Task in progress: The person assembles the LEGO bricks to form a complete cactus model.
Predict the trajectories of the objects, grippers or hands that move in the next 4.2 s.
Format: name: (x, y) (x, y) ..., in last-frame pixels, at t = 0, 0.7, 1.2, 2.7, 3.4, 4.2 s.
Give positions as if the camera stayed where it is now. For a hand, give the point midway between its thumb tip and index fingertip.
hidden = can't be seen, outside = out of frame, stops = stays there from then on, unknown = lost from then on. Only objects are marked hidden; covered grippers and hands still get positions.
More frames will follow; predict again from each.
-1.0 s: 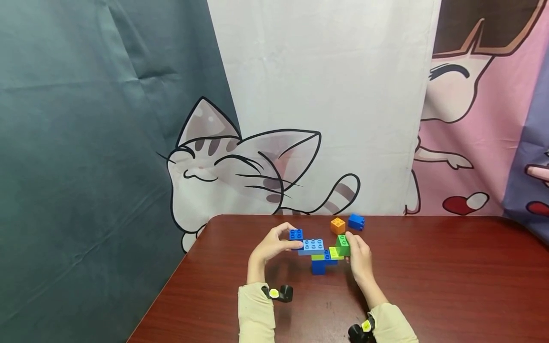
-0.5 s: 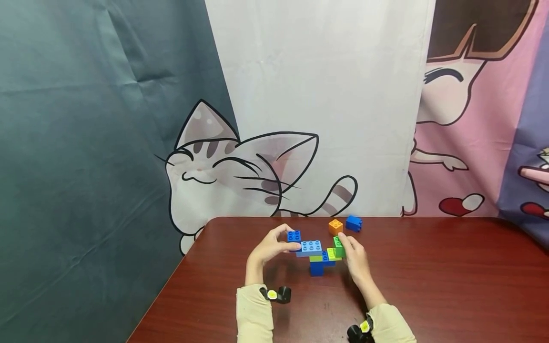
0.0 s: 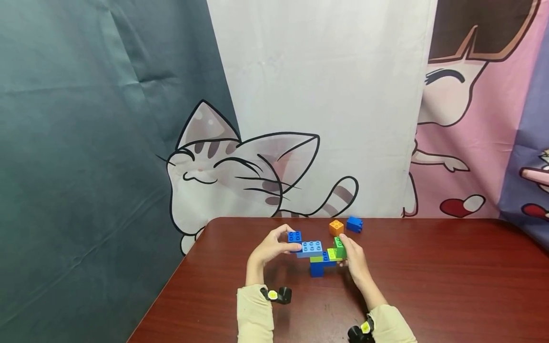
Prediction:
right hand: (339, 241) (338, 238) (339, 240) (347, 241) (342, 228) (340, 224)

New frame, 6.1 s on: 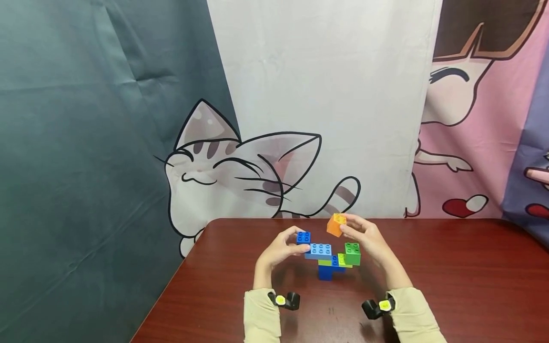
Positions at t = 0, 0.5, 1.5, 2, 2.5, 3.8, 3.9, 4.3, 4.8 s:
orange square brick: (336, 225) (329, 237) (326, 241) stops
right hand: (341, 223) (331, 235) (326, 241) (326, 242) (326, 242) (326, 243) (325, 244) (335, 232) (365, 226)

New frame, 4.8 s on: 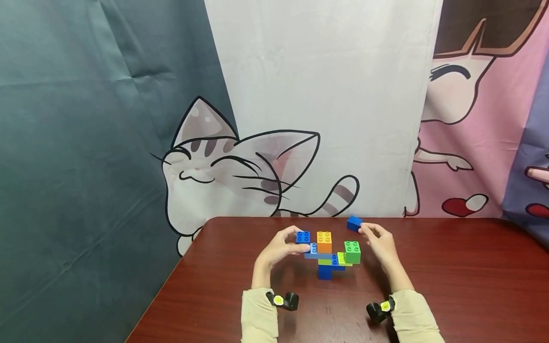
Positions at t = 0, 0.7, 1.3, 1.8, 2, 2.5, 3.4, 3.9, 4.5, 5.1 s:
blue square brick: (354, 224) (354, 224) (355, 223) (359, 224) (361, 224) (372, 228) (374, 217) (366, 207) (353, 207) (344, 212)
right hand: (363, 226) (368, 229) (361, 227) (367, 226) (370, 225) (381, 225) (381, 210) (371, 200) (358, 198) (346, 204)

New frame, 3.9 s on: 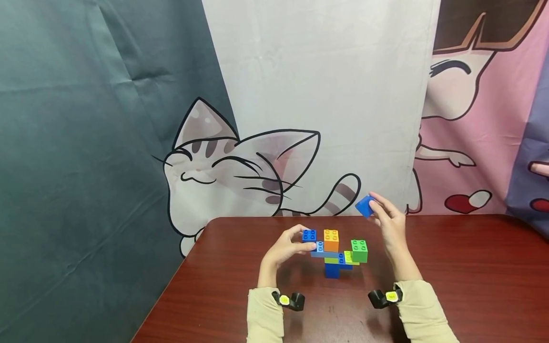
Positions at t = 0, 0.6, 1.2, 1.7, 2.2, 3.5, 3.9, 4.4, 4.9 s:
blue square brick: (366, 206) (354, 206) (344, 211) (338, 219) (335, 225) (331, 228) stops
right hand: (372, 198) (359, 196) (347, 203) (337, 213) (333, 222) (327, 225) stops

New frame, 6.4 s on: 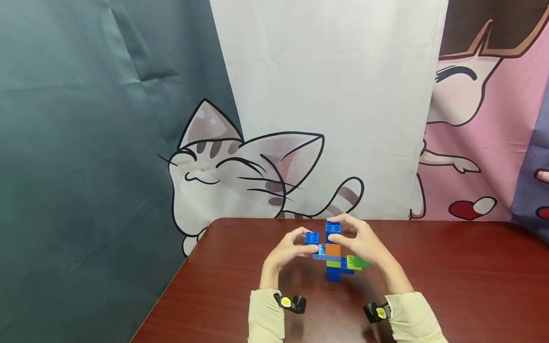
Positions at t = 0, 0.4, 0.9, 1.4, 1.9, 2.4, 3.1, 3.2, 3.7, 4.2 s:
LEGO cactus model: (333, 262) (332, 263) (333, 263) (333, 262) (336, 262) (339, 262) (340, 265) (340, 265) (338, 261) (331, 249)
green square brick: (362, 263) (361, 264) (361, 264) (361, 262) (364, 261) (369, 261) (373, 265) (373, 264) (370, 257) (359, 239)
orange square brick: (333, 250) (333, 251) (332, 250) (332, 249) (335, 246) (340, 243) (342, 245) (342, 244) (339, 240) (328, 229)
blue square brick: (333, 232) (332, 232) (332, 231) (332, 230) (335, 227) (342, 224) (343, 226) (344, 225) (340, 221) (327, 212)
left hand: (316, 245) (315, 244) (316, 244) (317, 243) (318, 240) (322, 236) (327, 243) (326, 242) (323, 239) (314, 232)
right hand: (327, 231) (327, 230) (328, 230) (333, 233) (335, 226) (344, 220) (346, 222) (345, 221) (351, 216) (355, 235)

